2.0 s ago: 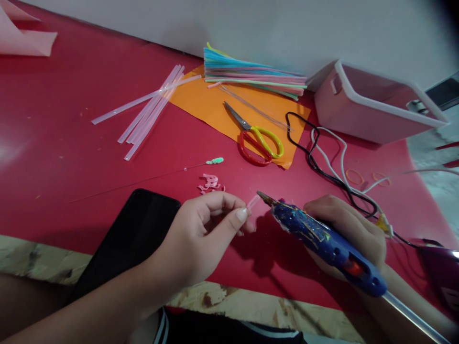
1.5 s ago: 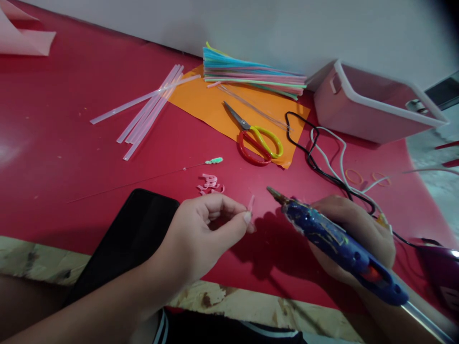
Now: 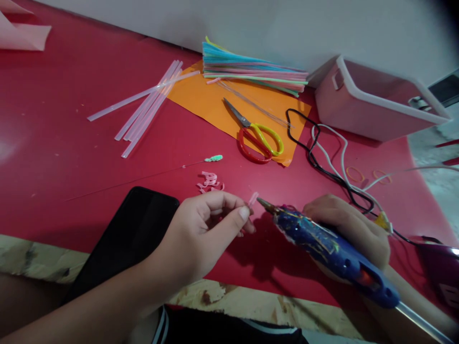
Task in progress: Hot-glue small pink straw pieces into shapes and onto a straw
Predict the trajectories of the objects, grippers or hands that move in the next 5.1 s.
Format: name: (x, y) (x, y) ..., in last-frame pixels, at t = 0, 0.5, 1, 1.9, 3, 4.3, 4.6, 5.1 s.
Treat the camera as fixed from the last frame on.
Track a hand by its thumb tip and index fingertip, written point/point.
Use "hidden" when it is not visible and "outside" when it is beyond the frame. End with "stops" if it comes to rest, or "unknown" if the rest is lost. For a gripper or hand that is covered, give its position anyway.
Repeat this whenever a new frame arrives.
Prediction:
blue hot glue gun: (330, 251) (320, 245) (299, 214) (284, 198) (274, 212) (274, 212) (274, 212) (283, 211)
small pink straw piece: (253, 200) (252, 200) (251, 199) (267, 232) (276, 249) (270, 232) (264, 218) (247, 198)
left hand: (249, 213)/(251, 225) (249, 210)/(251, 223) (247, 208)/(248, 221) (254, 240)/(254, 249) (265, 256)/(269, 263) (262, 239)/(259, 250) (255, 228)/(256, 236) (241, 211)/(242, 216)
right hand: (303, 234)/(301, 223) (301, 233)/(296, 224) (297, 216)/(294, 206) (298, 217)/(287, 194) (289, 243)/(285, 248) (308, 229)/(299, 220) (310, 206)/(304, 197) (299, 219)/(290, 200)

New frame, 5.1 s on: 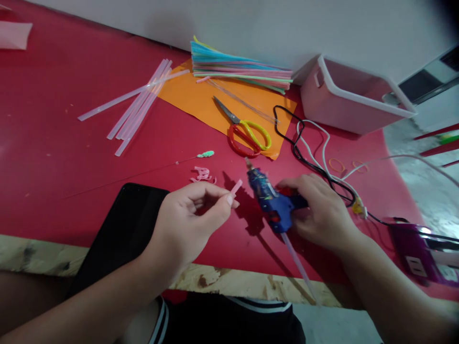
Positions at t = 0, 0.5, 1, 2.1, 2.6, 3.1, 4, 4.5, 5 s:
blue hot glue gun: (270, 200) (302, 230) (307, 229) (310, 228) (309, 228) (310, 233) (318, 241) (315, 240) (311, 238)
small pink straw piece: (236, 188) (240, 189) (241, 190) (241, 190) (241, 190) (244, 191) (250, 193) stops
left hand: (231, 200)/(232, 205) (232, 198)/(233, 205) (232, 201)/(236, 207) (231, 202)/(233, 211) (232, 201)/(234, 210) (237, 202)/(239, 209) (241, 205)/(242, 212) stops
right hand: (286, 208)/(277, 190) (289, 227)/(283, 215) (292, 232)/(285, 215) (294, 231)/(290, 220) (293, 231)/(289, 218) (296, 235)/(288, 217) (298, 226)/(290, 218) (295, 225)/(288, 220) (295, 225)/(286, 217)

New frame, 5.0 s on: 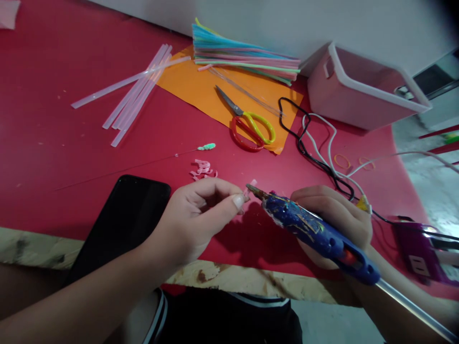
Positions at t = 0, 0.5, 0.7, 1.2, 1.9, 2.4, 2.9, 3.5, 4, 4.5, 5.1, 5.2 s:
blue hot glue gun: (316, 235) (313, 224) (325, 225) (296, 205) (263, 203) stops
small pink straw piece: (250, 187) (249, 188) (251, 190) (251, 189) (274, 227) (270, 234) (267, 232) (265, 227) (268, 229) (274, 228) (291, 257) (290, 256)
left hand: (244, 199)/(245, 207) (242, 199)/(243, 207) (244, 202)/(246, 207) (243, 201)/(246, 208) (258, 232)/(266, 239) (259, 237)/(263, 246) (254, 236)/(260, 251) (249, 233)/(255, 244) (251, 236)/(258, 249) (253, 233)/(262, 244) (258, 272)/(280, 261) (255, 267)/(276, 256)
right hand: (298, 221)/(290, 213) (296, 223)/(291, 208) (303, 216)/(298, 206) (287, 215)/(283, 196) (277, 234)/(275, 216) (275, 233)/(275, 232) (274, 228)/(276, 231) (271, 226)/(275, 228) (276, 222)/(282, 229) (283, 229)/(306, 247) (299, 285)/(287, 247) (301, 277)/(287, 258)

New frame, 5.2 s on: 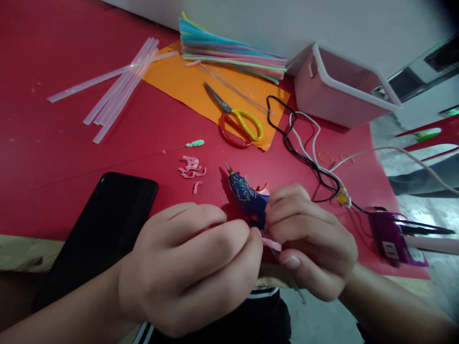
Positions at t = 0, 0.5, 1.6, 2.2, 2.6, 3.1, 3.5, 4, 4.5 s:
blue hot glue gun: (250, 199) (250, 199) (250, 199) (250, 199) (250, 199) (301, 210) (271, 225) (267, 218) (274, 220)
small pink straw piece: (271, 245) (265, 235) (258, 240) (274, 250) (231, 195) (227, 190) (228, 186) (225, 186) (225, 182)
left hand: (238, 257)/(258, 246) (247, 228)/(261, 238) (252, 224)/(249, 243) (258, 240)/(268, 259) (218, 192)/(221, 202) (218, 187)/(218, 199) (220, 186)/(219, 198) (219, 185)/(217, 199) (219, 183)/(215, 198)
right hand: (280, 263)/(269, 247) (274, 248)/(269, 246) (266, 245)/(261, 244) (282, 249)/(278, 256) (284, 208)/(260, 187) (282, 198)/(282, 197) (268, 214)/(267, 209) (266, 215)/(266, 207) (272, 209)/(268, 207)

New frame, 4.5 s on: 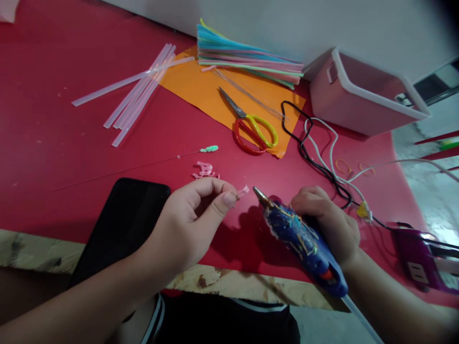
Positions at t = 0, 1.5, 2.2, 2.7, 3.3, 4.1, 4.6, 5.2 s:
blue hot glue gun: (305, 242) (292, 242) (311, 248) (303, 246) (272, 207) (264, 205) stops
small pink straw piece: (242, 192) (243, 194) (246, 198) (246, 208) (253, 209) (269, 238) (273, 248) (274, 249)
left hand: (236, 192)/(231, 208) (240, 199)/(238, 208) (235, 202)/(238, 212) (236, 205)/(240, 216) (233, 207)/(244, 218) (263, 240)/(260, 250) (259, 249)/(267, 259) (258, 253)/(266, 259)
right hand: (290, 221)/(286, 219) (283, 220)/(281, 221) (287, 220)/(289, 223) (289, 219)/(287, 222) (291, 215)/(279, 197) (279, 235)/(276, 233) (281, 243)/(275, 243) (277, 240)/(275, 241)

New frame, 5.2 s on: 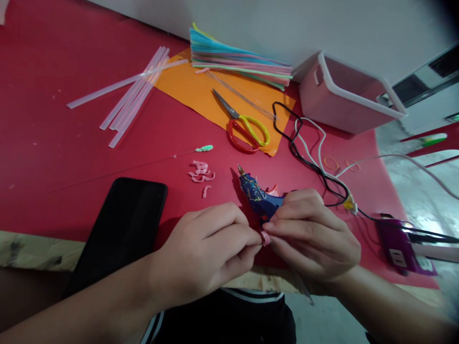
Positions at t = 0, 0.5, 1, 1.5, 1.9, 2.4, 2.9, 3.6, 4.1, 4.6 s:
small pink straw piece: (265, 238) (263, 243) (252, 227) (242, 194) (274, 112) (309, 92) (295, 120) (303, 123) (304, 122) (296, 126)
scissors with red and yellow handles: (241, 121) (241, 121) (241, 121) (238, 121) (299, 123) (322, 188) (310, 191) (332, 184) (330, 185) (328, 192)
left hand: (251, 243)/(259, 248) (252, 242)/(257, 254) (244, 231)/(246, 238) (246, 204)/(225, 202) (257, 124)/(229, 145) (273, 104)/(268, 132) (256, 144)/(271, 156) (259, 135)/(320, 123) (264, 129)/(309, 135) (251, 141)/(263, 155)
right hand: (268, 230)/(266, 230) (271, 237)/(264, 236) (262, 226)/(256, 222) (235, 132)/(240, 122) (276, 135)/(281, 142) (310, 219)/(277, 195) (318, 218)/(272, 192) (327, 208)/(286, 206) (329, 202)/(287, 213) (337, 210)/(286, 219)

